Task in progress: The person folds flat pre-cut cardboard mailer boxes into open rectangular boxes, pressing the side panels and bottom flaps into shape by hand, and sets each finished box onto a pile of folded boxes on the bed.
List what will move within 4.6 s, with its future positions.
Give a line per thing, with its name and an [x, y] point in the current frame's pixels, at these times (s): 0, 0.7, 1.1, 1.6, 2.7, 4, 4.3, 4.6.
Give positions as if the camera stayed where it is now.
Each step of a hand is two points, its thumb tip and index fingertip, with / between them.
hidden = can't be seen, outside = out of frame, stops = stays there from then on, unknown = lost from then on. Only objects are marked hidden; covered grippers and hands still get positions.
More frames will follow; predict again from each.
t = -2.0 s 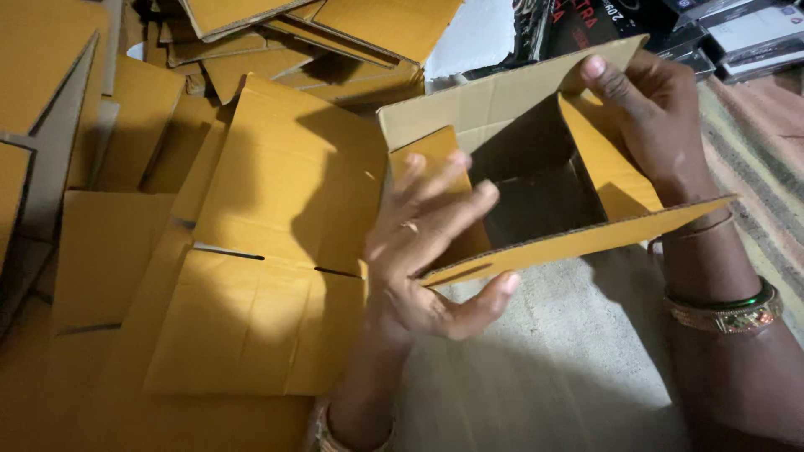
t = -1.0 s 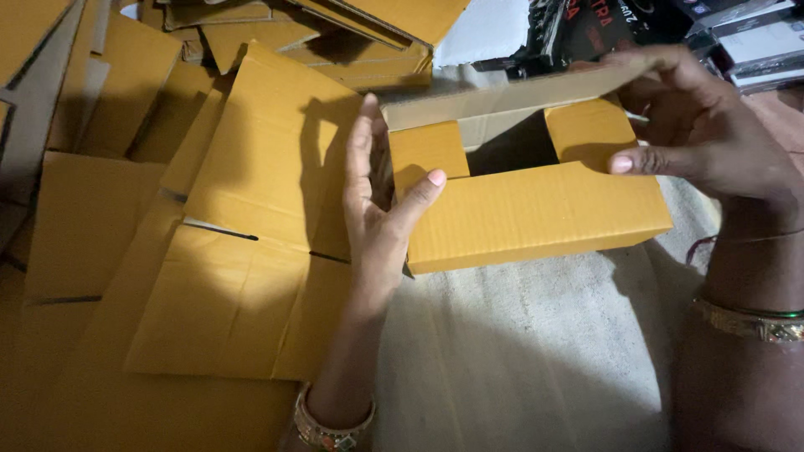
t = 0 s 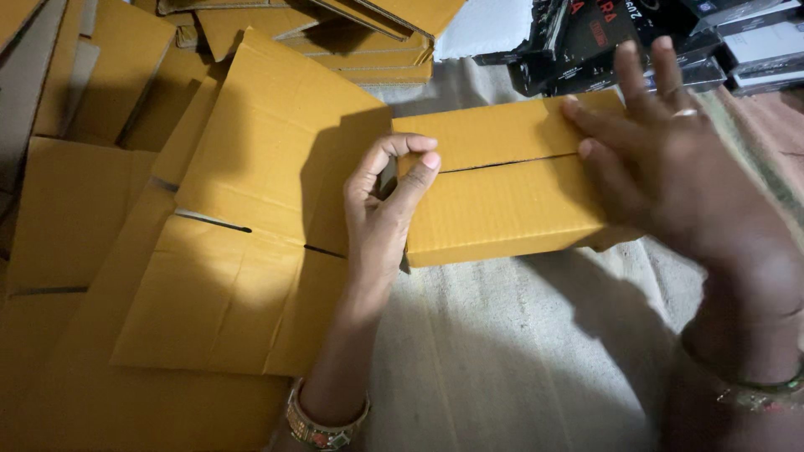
yellow cardboard mailer box: [521, 176] [527, 177] [529, 180] [529, 177] [525, 176] [488, 177] [488, 185] [493, 183]
left hand: [433, 158]/[430, 153] [431, 159]/[435, 147] [428, 161]/[432, 148] [429, 158]/[435, 146] [428, 157]/[433, 148] [588, 189]/[537, 99] [499, 186]/[418, 96] [433, 159]/[385, 102]
right hand: [581, 152]/[574, 105] [584, 129]/[605, 73] [470, 223]/[451, 157] [596, 133]/[601, 80] [554, 155]/[554, 100] [558, 135]/[562, 76] [561, 139]/[551, 78] [566, 133]/[594, 72]

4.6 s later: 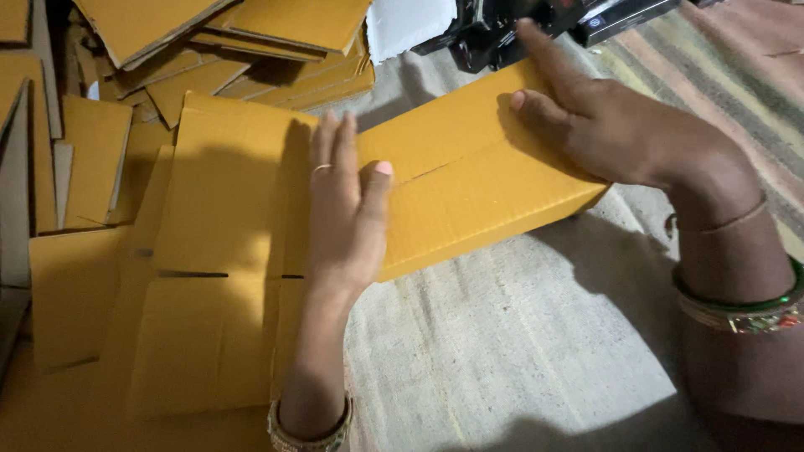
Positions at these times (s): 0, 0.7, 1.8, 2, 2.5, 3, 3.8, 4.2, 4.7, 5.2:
yellow cardboard mailer box: [462, 169] [474, 151] [485, 171] [498, 188] [498, 188] [493, 185] [496, 186] [486, 195] [492, 188] [499, 184]
left hand: [395, 162]/[341, 118] [379, 170]/[353, 135] [339, 229]/[360, 202] [387, 240]/[392, 202] [406, 268]/[422, 207] [416, 255]/[414, 186] [448, 262]/[428, 188] [444, 270]/[441, 191] [477, 316]/[456, 195] [432, 254]/[406, 289]
right hand: [519, 102]/[539, 29] [555, 115]/[562, 38] [618, 43]/[600, 72] [580, 91]/[583, 87] [575, 133]/[516, 69] [583, 145]/[509, 76] [573, 184]/[531, 42] [578, 166]/[494, 117] [660, 199]/[555, 151] [639, 136]/[616, 144]

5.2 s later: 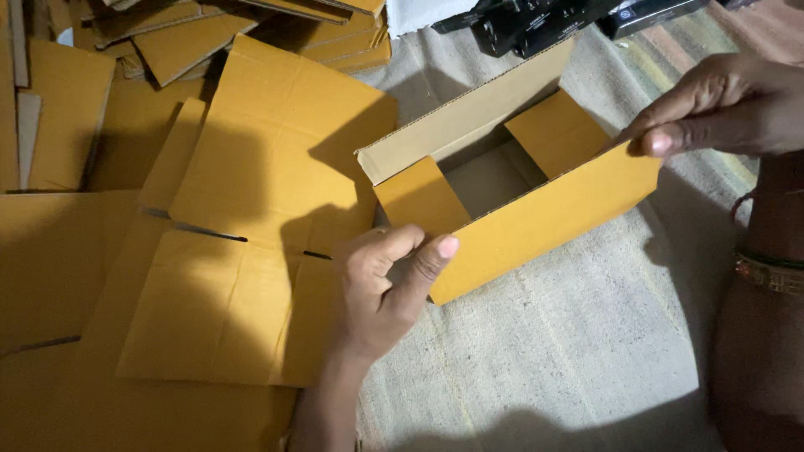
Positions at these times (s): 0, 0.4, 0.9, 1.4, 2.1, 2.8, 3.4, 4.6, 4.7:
yellow cardboard mailer box: [513, 176] [507, 176] [510, 181] [513, 192] [513, 192] [519, 189] [510, 170] [499, 157] [502, 159]
left hand: [448, 243]/[415, 279] [439, 236]/[381, 245] [450, 238]/[395, 189] [442, 227]/[411, 223] [433, 222]/[391, 160] [421, 228]/[398, 150] [410, 208]/[378, 138] [502, 124]/[432, 78] [472, 130]/[400, 87]
right hand: [650, 137]/[625, 144] [614, 149]/[621, 133] [597, 154]/[569, 68] [591, 152]/[575, 131] [430, 219]/[401, 157] [561, 87]/[578, 76] [532, 76]/[565, 92] [539, 65]/[533, 72] [540, 68]/[535, 71]

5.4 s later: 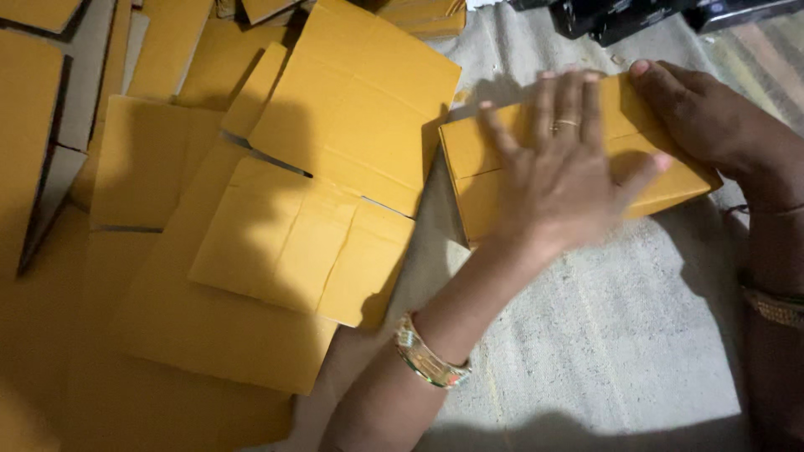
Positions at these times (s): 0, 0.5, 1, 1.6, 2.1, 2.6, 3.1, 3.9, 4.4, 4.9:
yellow cardboard mailer box: [578, 157] [571, 143] [555, 126] [545, 139] [553, 129] [539, 136] [544, 130] [528, 135] stops
left hand: [654, 152]/[591, 78] [535, 127]/[435, 85] [490, 124]/[492, 119] [483, 130]/[479, 128] [474, 129]/[475, 123] [479, 125]/[473, 129] [478, 126]/[472, 124] [461, 134]/[450, 133] [446, 129]/[452, 127] [461, 130]/[456, 131]
right hand: [649, 70]/[639, 74] [638, 57]/[627, 58] [631, 52]/[652, 5] [586, 70]/[567, 40] [476, 134]/[464, 106] [598, 46]/[582, 26] [532, 65]/[523, 38] [538, 67]/[538, 33] [452, 142]/[447, 96] [558, 48]/[563, 10]

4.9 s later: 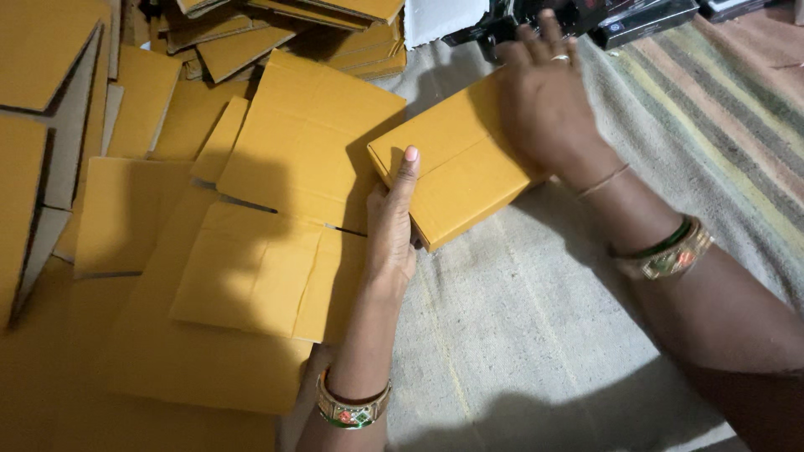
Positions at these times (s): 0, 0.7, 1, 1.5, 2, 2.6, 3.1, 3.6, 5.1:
yellow cardboard mailer box: [477, 151] [479, 152] [480, 152] [468, 141] [508, 134] [513, 150] [509, 154] [513, 146] [511, 145]
left hand: [413, 153]/[416, 154] [424, 160]/[418, 156] [408, 154]/[415, 153] [432, 164]/[404, 149] [463, 198]/[426, 151] [455, 217]/[446, 159] [455, 218]/[454, 163] [456, 215]/[443, 162] [454, 219]/[442, 164]
right hand: [492, 72]/[490, 41] [514, 56]/[509, 27] [417, 163]/[403, 125] [521, 27]/[515, 23] [445, 167]/[443, 143] [466, 137]/[454, 121] [528, 32]/[507, 51] [464, 137]/[441, 109] [461, 136]/[442, 97]

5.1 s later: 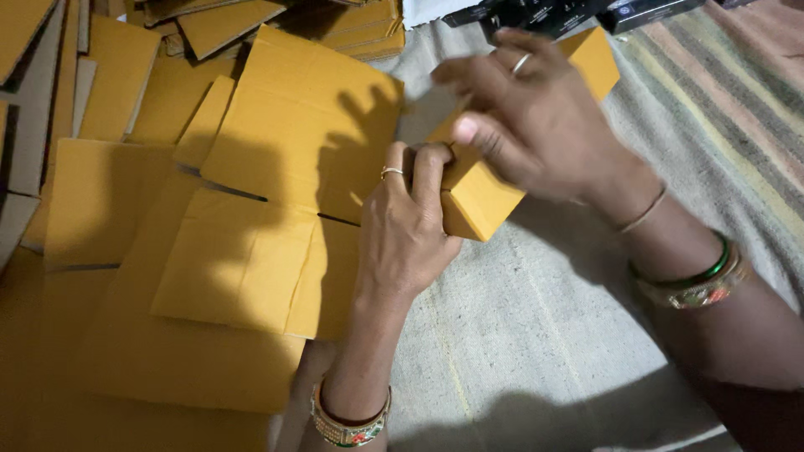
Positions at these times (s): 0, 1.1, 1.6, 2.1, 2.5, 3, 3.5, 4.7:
yellow cardboard mailer box: [515, 133] [458, 116] hidden hidden hidden hidden hidden hidden
yellow cardboard mailer box: [279, 183] [279, 183] [279, 183] [295, 181] [436, 124] [494, 142] [496, 151] [491, 113]
left hand: [453, 210]/[441, 152] [437, 162]/[381, 125] [53, 253]/[101, 205] [245, 215]/[196, 238] [342, 195]/[298, 208] [327, 75]/[326, 48] [382, 142]/[356, 91] [457, 186]/[427, 149]
right hand: [466, 122]/[444, 79] outside [561, 2]/outside [515, 35]/[506, 27] outside outside outside/[571, 11] [537, 75]/outside

